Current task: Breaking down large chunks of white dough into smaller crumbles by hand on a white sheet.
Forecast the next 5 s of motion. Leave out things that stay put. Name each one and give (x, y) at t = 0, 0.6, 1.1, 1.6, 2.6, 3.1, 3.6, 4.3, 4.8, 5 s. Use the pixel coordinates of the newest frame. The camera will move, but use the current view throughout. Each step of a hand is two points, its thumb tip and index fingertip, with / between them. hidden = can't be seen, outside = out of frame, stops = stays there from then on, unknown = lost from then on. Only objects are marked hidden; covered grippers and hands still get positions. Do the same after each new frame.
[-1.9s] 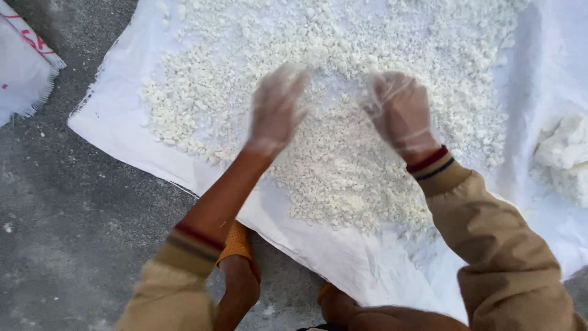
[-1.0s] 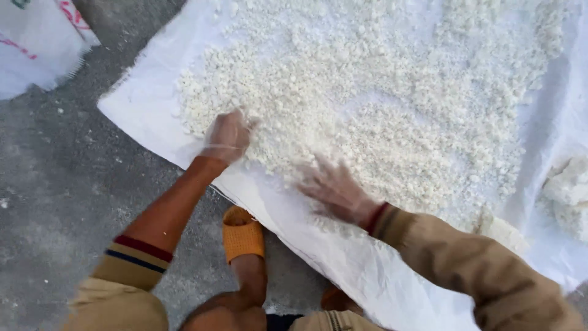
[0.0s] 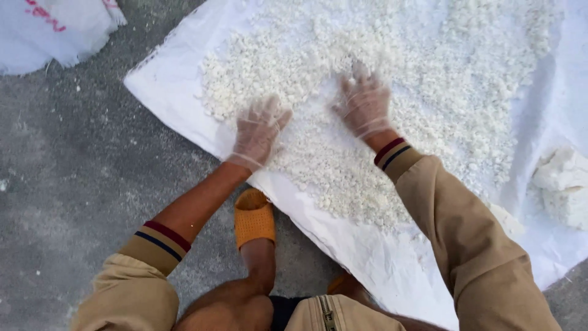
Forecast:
white dough crumbles: (377, 101) (370, 86) (375, 82) (382, 81) (364, 66) (380, 52) (362, 63) (366, 57) (378, 56) (390, 50)
left hand: (281, 143)/(291, 109) (269, 81)/(253, 69) (271, 86)/(269, 73) (304, 102)/(299, 86) (287, 108)/(306, 85) (283, 103)/(306, 81) (282, 94)/(309, 73) (281, 100)/(307, 78) (288, 106)/(309, 75) (277, 96)/(304, 75)
right hand: (327, 112)/(334, 80) (321, 30)/outside (285, 129)/(277, 109) (315, 89)/(314, 57) outside (377, 50)/(395, 10) outside outside (383, 50)/outside (458, 80)/(492, 43)

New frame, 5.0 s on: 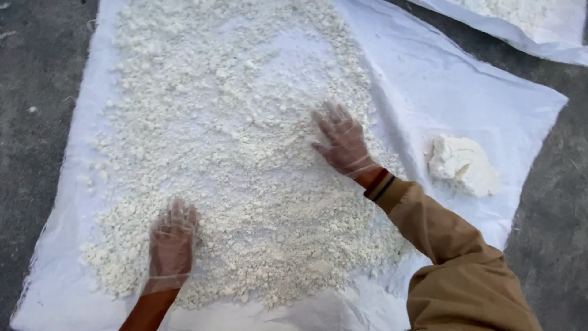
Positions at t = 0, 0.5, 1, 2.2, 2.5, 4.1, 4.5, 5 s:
white dough crumbles: (239, 156) (251, 140) (251, 140) (290, 202) (286, 240) (275, 237) (270, 230) (268, 215)
large white sheet: (276, 161) (276, 161) (282, 161) (295, 218) stops
left hand: (179, 233)/(191, 203) (188, 232)/(184, 201) (180, 224)/(192, 197) (238, 245)/(231, 228) (323, 249)/(338, 226) (194, 276)/(174, 268) (149, 292)/(147, 281) (141, 230)/(107, 222)
right hand: (306, 144)/(309, 109) (319, 141)/(314, 134) (416, 42)/(424, 29) (365, 181)/(366, 156) (327, 285)/(322, 252) (254, 251)/(235, 224) (264, 272)/(244, 253) (271, 267)/(257, 250)

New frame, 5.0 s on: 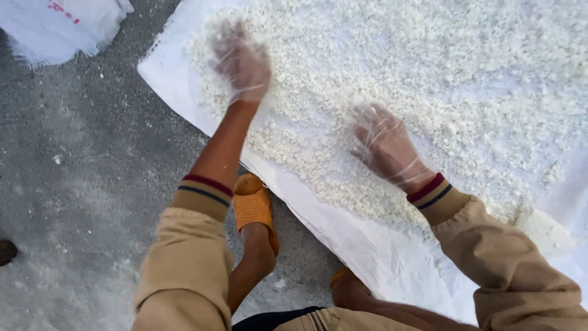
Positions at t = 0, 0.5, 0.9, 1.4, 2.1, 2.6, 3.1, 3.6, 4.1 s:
white dough crumbles: (386, 92) (389, 93) (398, 91) (401, 73) (386, 70) (391, 112) (396, 130) (379, 127) (358, 126)
left hand: (257, 47)/(237, 17) (263, 67)/(259, 44) (309, 84)/(272, 45) (347, 84)/(358, 48) (294, 83)/(284, 80) (423, 185)/(439, 163) (420, 247)/(442, 253) (364, 188)/(360, 185) (342, 165)/(339, 163)
right hand: (350, 148)/(349, 123) (360, 153)/(356, 129) (357, 159)/(359, 141) (350, 143)/(337, 113) (335, 99)/(335, 97) (406, 219)/(413, 210) (440, 292)/(448, 289) (500, 254)/(514, 260) (375, 197)/(373, 188)

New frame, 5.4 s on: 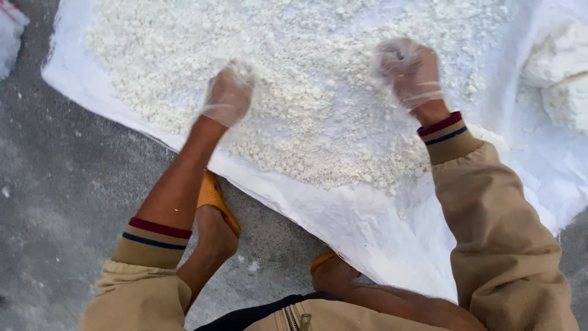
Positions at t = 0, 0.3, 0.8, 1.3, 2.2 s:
small white dough chunk: (492, 143) (492, 143) (492, 143) (513, 150) (505, 144)
white dough crumbles: (303, 74) (303, 79) (315, 82) (314, 45) (381, 54)
left hand: (254, 75)/(246, 79) (227, 64)/(220, 74) (294, 148)/(307, 113) (395, 151)/(384, 136) (517, 133)/(504, 105)
right hand: (384, 52)/(381, 49) (392, 38)/(406, 44) (313, 183)/(306, 169) (456, 162)/(514, 128) (504, 136)/(479, 125)

